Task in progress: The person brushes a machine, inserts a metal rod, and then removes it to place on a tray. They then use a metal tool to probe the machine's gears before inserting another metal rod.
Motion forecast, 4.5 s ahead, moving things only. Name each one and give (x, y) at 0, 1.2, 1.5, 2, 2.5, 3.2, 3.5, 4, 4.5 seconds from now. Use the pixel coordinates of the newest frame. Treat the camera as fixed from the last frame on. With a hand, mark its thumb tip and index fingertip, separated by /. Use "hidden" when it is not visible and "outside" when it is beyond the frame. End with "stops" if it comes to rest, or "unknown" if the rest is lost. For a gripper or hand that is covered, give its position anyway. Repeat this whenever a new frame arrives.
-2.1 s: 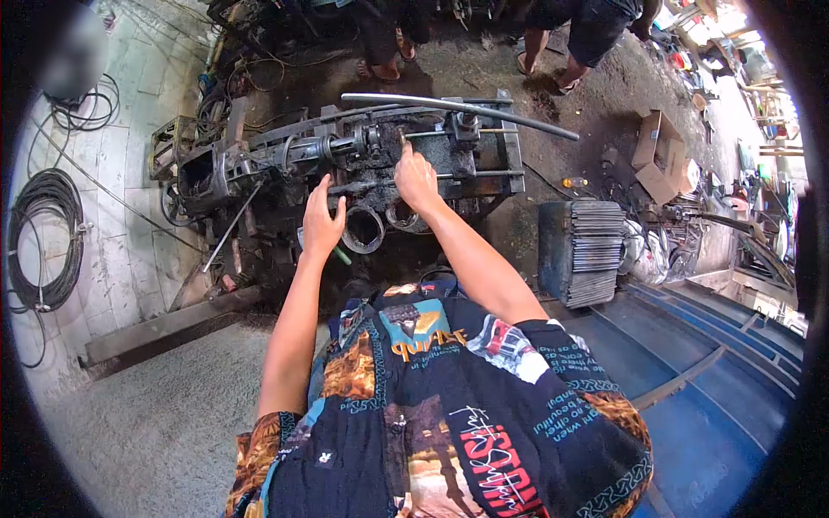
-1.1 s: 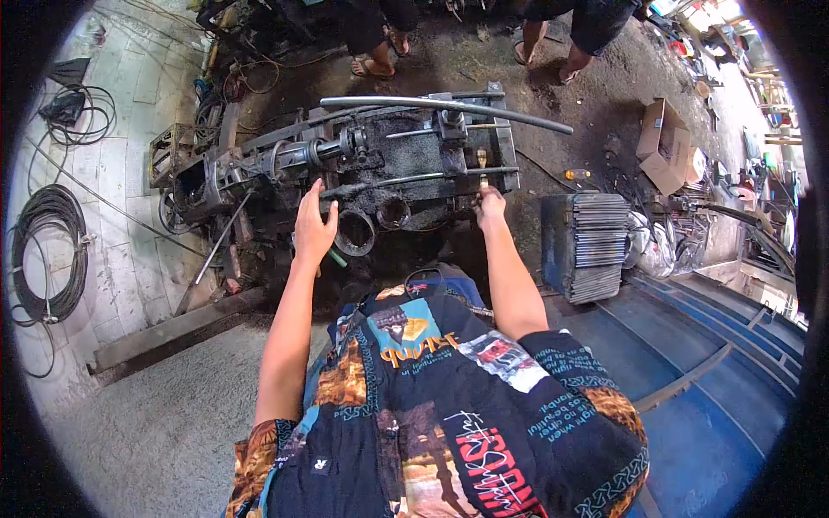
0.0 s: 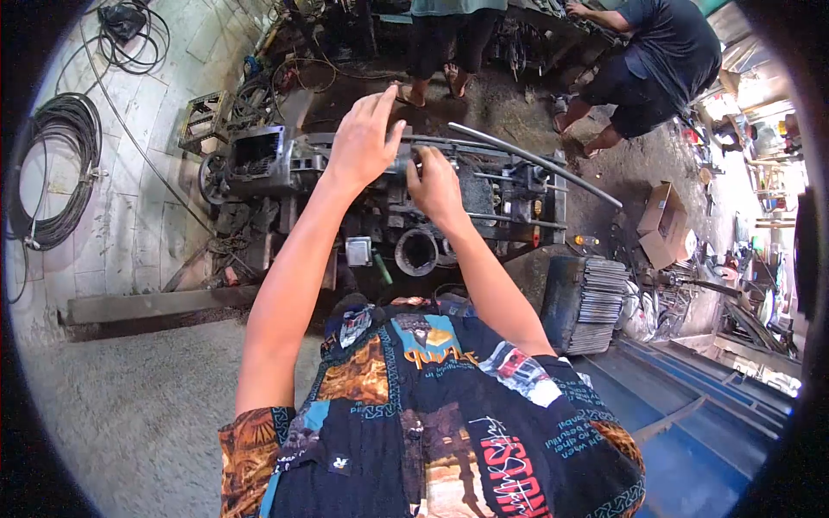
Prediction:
thin metal rod: hidden (260, 209) (274, 219) (265, 211) (250, 202) (263, 181) (240, 198) (235, 197) (237, 205)
dark greasy rag: hidden (256, 210) (256, 210) (225, 216) (200, 166) stops
left hand: (400, 122)/(392, 86) (235, 206)/(235, 200) (261, 228)/(261, 206) (228, 231)/(219, 216) (199, 168)/(192, 166) (207, 169)/(196, 171) stops
right hand: (412, 163)/(419, 152) (266, 204)/(271, 203) (275, 213)/(287, 208) (272, 208)/(278, 192) (255, 186)/(267, 175) (265, 176)/(274, 175) (244, 185)/(247, 184) stops

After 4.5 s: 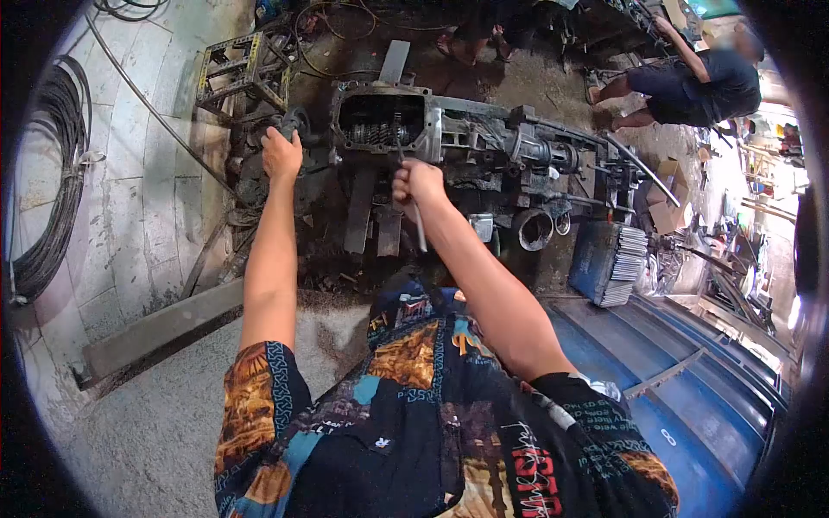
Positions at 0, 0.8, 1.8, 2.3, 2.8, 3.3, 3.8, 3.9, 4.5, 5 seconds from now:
thin metal rod: (411, 194) (428, 194) (461, 228) (511, 227) (515, 225) (512, 210) (498, 211) (499, 212) (462, 217) (462, 217)
dark greasy rag: (285, 126) (284, 131) (369, 199) (369, 199) hidden hidden hidden hidden hidden hidden
left hand: (294, 132)/(272, 135) (294, 139)/(272, 141) (372, 207)/(349, 191) (386, 209)/(355, 188) (428, 205)/(424, 180) (460, 187)/(460, 167) (491, 184)/(493, 163) (498, 179)/(500, 157) (615, 186)/(611, 161) (528, 243)/(518, 248)
right hand: (405, 166)/(399, 162) (410, 162)/(403, 163) (455, 206)/(446, 192) (513, 213)/(511, 203) (515, 212)/(511, 204) (511, 195)/(508, 189) (506, 190)/(507, 201) (516, 185)/(514, 202) (653, 186)/(655, 173) (645, 178)/(647, 168)

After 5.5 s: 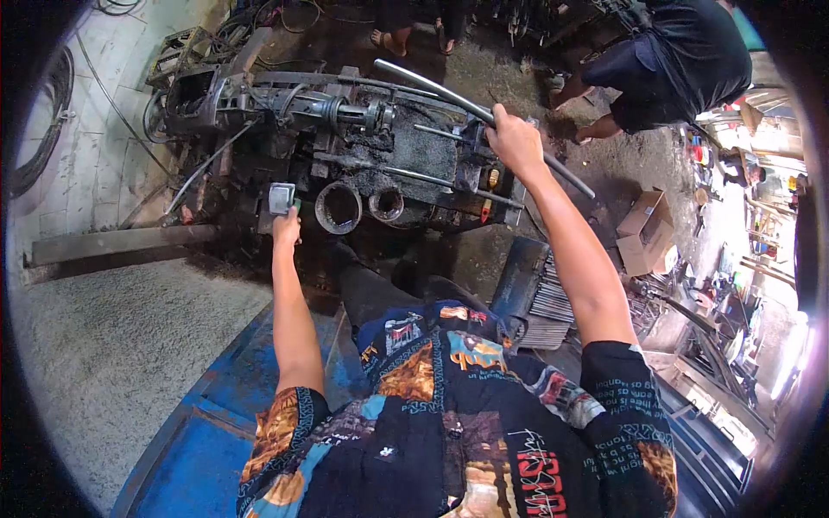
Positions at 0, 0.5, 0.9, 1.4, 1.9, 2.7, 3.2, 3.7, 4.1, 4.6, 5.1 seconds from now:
small wooden-handled brush: (491, 189) (491, 189) (491, 189) (491, 189) (491, 189) (491, 189) (491, 189) (491, 189) (487, 187) (478, 217) (401, 131)
sliding carriage with long steel handle bar: (495, 120) (495, 120) (490, 124) (475, 122) (455, 119) (444, 117) (456, 119) (460, 113) stops
left hand: (294, 205)/(299, 222) (304, 185)/(290, 193) (328, 73)/(328, 70) (339, 72)/(345, 66) (341, 71)/(345, 63) (340, 71)/(342, 59) (344, 70)/(342, 59) (312, 178)/(302, 172) (305, 221)/(291, 205) stops
right hand: (488, 129)/(501, 120) (487, 175)/(489, 166) (511, 121)/(504, 117) (487, 116)/(474, 114) (473, 112)/(459, 108) (470, 110)/(455, 110) (475, 110)/(460, 111) (476, 211)/(480, 208) (474, 207)/(490, 206) (478, 227)/(478, 239) (400, 150)/(405, 141)

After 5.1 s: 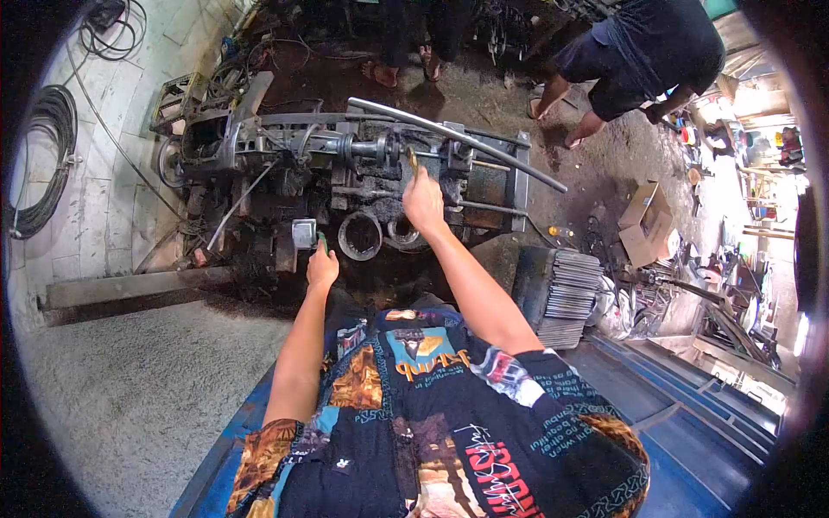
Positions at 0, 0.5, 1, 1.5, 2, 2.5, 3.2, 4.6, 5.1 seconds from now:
small wooden-handled brush: (413, 161) (409, 194) (416, 191) (416, 186) (405, 183) (414, 197) (411, 193) (419, 199) (418, 200)
right hand: (414, 178)/(418, 170) (413, 207)/(417, 201) (418, 206)/(421, 196) (420, 204)/(425, 193) (404, 200)/(410, 184) (419, 216)/(423, 204) stops

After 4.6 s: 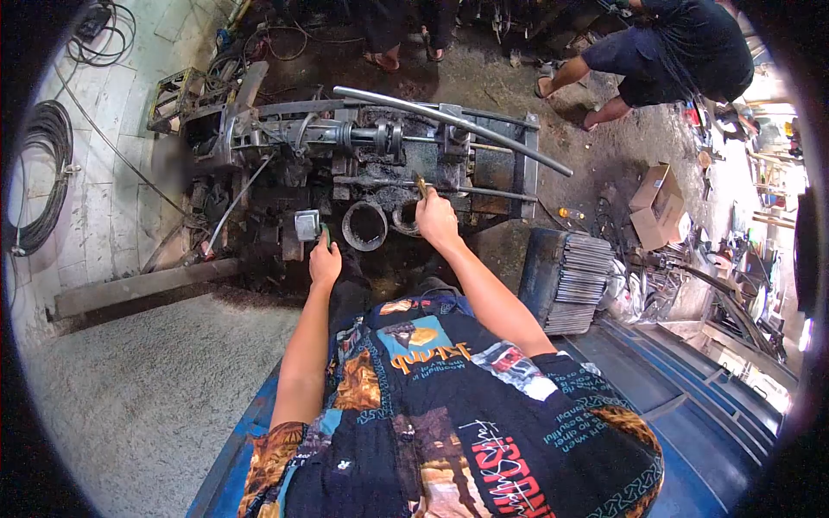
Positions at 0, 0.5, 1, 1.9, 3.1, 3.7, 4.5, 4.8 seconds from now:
small wooden-handled brush: (422, 188) (422, 189) (422, 188) (442, 207) (500, 199) (499, 193) hidden hidden
right hand: (424, 201)/(429, 193) (426, 203)/(431, 191) (425, 203)/(430, 191) (450, 219)/(451, 207) (502, 211)/(499, 210) (495, 211)/(504, 215) (428, 108)/(451, 116) (422, 112)/(449, 119)

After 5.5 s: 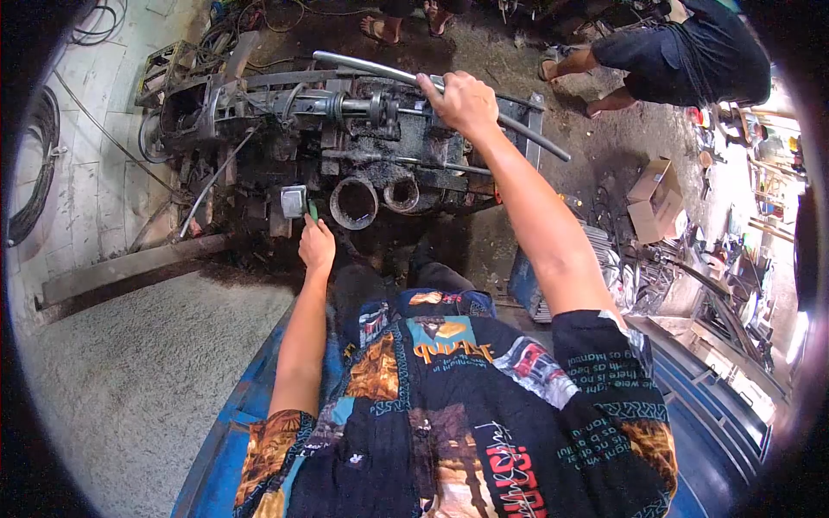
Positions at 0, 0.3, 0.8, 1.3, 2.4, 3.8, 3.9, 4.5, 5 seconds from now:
thin metal rod: (212, 180) (212, 180) (212, 180) (212, 180) (232, 179) (172, 191) (162, 192) (155, 175) (166, 160)
dark greasy rag: hidden hidden hidden hidden hidden (193, 169) (193, 169) (131, 134) (143, 124)
sliding carriage with long steel handle bar: (449, 92) (448, 92) (447, 87) (448, 88) (417, 78) stops
green lever handle: (312, 212) (313, 213) (320, 217) (319, 220) (258, 230) hidden hidden hidden hidden
left hand: (320, 220)/(306, 215) (324, 227)/(315, 230) (333, 228)/(324, 232) (324, 232)/(319, 232) (176, 187)/(176, 181) (194, 193)/(190, 170) (192, 194)/(190, 170) (128, 149)/(121, 135) (142, 128)/(134, 131)
right hand: (420, 81)/(450, 91) (418, 81)/(449, 90) (416, 78)/(448, 88) (420, 78)/(449, 88) (230, 160)/(227, 164) (174, 166)/(174, 165) (165, 170)/(166, 169) (154, 159)/(160, 159) (166, 140)/(168, 149)

